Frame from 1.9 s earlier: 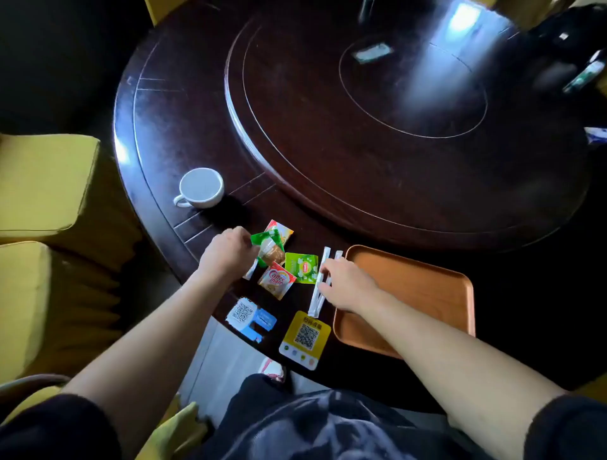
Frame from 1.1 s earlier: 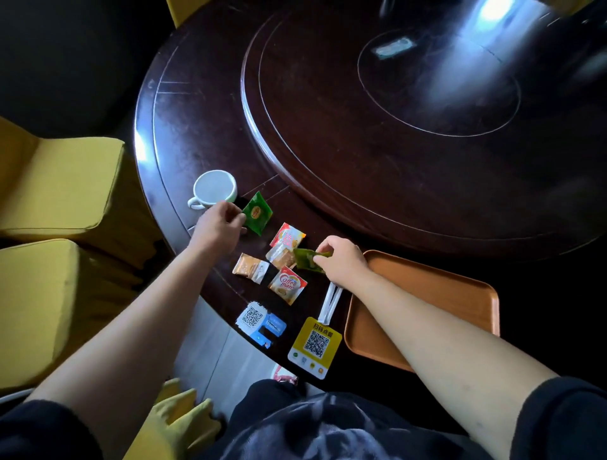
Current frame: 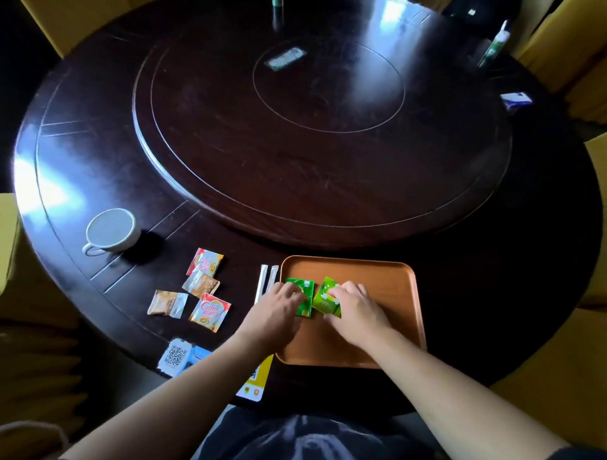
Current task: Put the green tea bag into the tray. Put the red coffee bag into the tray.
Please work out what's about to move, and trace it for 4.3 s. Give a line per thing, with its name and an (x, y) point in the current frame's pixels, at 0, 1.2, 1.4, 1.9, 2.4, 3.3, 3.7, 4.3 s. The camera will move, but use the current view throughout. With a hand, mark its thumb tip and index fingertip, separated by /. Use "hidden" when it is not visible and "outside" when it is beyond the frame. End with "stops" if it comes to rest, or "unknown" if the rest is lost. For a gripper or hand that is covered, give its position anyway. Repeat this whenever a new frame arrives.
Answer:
dark green tea bag: (301, 296) (303, 278) stops
light green tea bag: (328, 296) (326, 279) (328, 273) (327, 281) stops
red Coffee-mate packet: (210, 312) (210, 312) (210, 312) (210, 312) (206, 313) (243, 300) (299, 313) (306, 315)
red Coffee-mate packet: (206, 262) (206, 262) (206, 262) (206, 262) (201, 262) (293, 266) (337, 314) (334, 315)
left hand: (300, 319)/(305, 296) (303, 297)/(302, 280) (268, 299)/(264, 293) (216, 318)/(196, 305) (209, 320)/(194, 308) (236, 301)/(232, 307) (295, 313)/(287, 317) (305, 337)/(311, 317)
right hand: (325, 313)/(330, 292) (331, 288)/(328, 270) (311, 289)/(311, 278) (242, 286)/(244, 278) (204, 266)/(210, 244) (297, 271)/(301, 267) (342, 319)/(346, 322) (341, 327)/(335, 309)

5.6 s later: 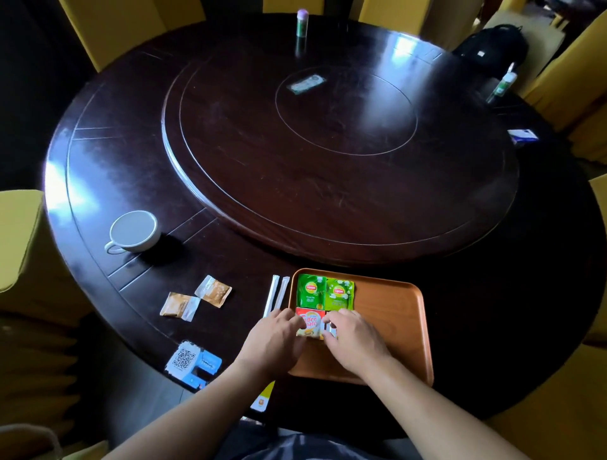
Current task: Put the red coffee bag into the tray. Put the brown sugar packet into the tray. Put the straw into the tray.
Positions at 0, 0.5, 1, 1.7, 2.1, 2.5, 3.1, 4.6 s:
brown sugar packet: (179, 306) (179, 306) (181, 305) (200, 308) (272, 321) (306, 354) (307, 357) (310, 350)
brown sugar packet: (213, 291) (213, 291) (211, 291) (233, 300) (332, 328) (341, 362) (339, 360) (336, 360)
left hand: (304, 336)/(303, 327) (197, 321)/(191, 321) (189, 309)/(163, 301) (192, 311)/(194, 314) (265, 331)/(264, 329) (305, 362)/(298, 360) (304, 369)/(309, 359) (276, 332)/(270, 325)
right hand: (324, 329)/(323, 318) (256, 317)/(260, 317) (210, 294)/(226, 277) (235, 300)/(244, 302) (335, 339)/(335, 316) (343, 366)/(347, 367) (343, 368)/(339, 349) (330, 349)/(331, 340)

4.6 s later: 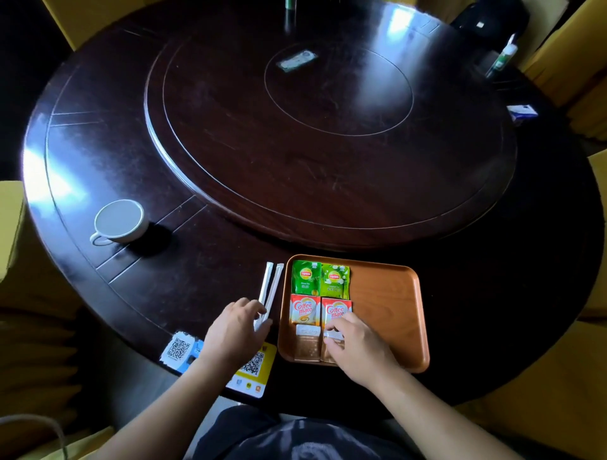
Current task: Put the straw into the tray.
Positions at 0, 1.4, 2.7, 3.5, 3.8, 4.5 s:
white paper-wrapped straw: (264, 292) (231, 286) (375, 312) stops
white paper-wrapped straw: (271, 296) (262, 300) (401, 320) (395, 319) stops
left hand: (271, 319)/(265, 313) (228, 299)/(221, 301) (379, 317)/(380, 319) (387, 334)/(386, 297) (389, 332)/(388, 296) (356, 307)/(349, 293)
right hand: (327, 335)/(327, 326) (278, 303)/(271, 297) (408, 320)/(408, 318) (407, 324)/(398, 300) (406, 325)/(396, 299) (415, 321)/(411, 307)

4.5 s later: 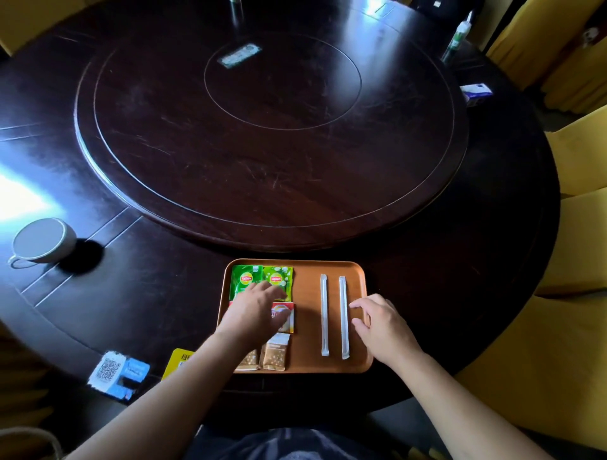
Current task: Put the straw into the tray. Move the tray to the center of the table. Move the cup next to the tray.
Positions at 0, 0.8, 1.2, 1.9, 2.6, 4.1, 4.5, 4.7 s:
left hand: (291, 310)/(286, 296) (218, 321)/(221, 312) (192, 322)/(197, 313) (181, 234)/(184, 229) (214, 177)/(214, 171) (86, 276)/(77, 281) outside (11, 270)/outside
right hand: (355, 319)/(352, 305) (363, 321)/(368, 312) (349, 325)/(351, 316) (334, 228)/(333, 228) (338, 175)/(335, 176) (226, 225)/(230, 220) (169, 236)/(172, 208) (170, 241)/(173, 216)

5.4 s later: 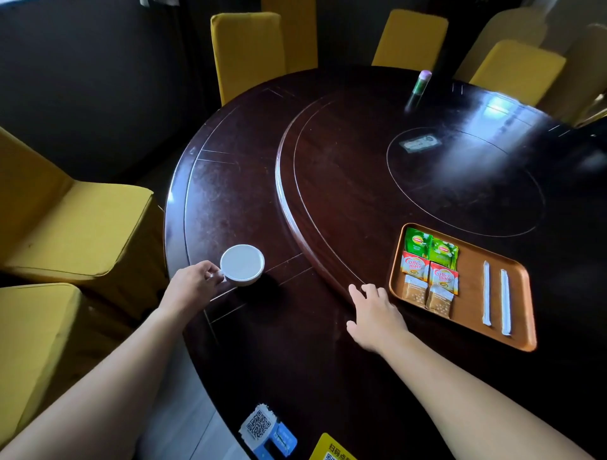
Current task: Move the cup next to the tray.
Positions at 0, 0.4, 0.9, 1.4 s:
white cup: (242, 265) (277, 244) (347, 235) (374, 238)
left hand: (224, 275)/(218, 278) (258, 251)/(253, 253) (331, 239)/(325, 244) (359, 245)/(355, 248)
right hand: (349, 318)/(354, 280) (349, 319)/(355, 280) (353, 317)/(355, 280) (374, 321)/(375, 299)

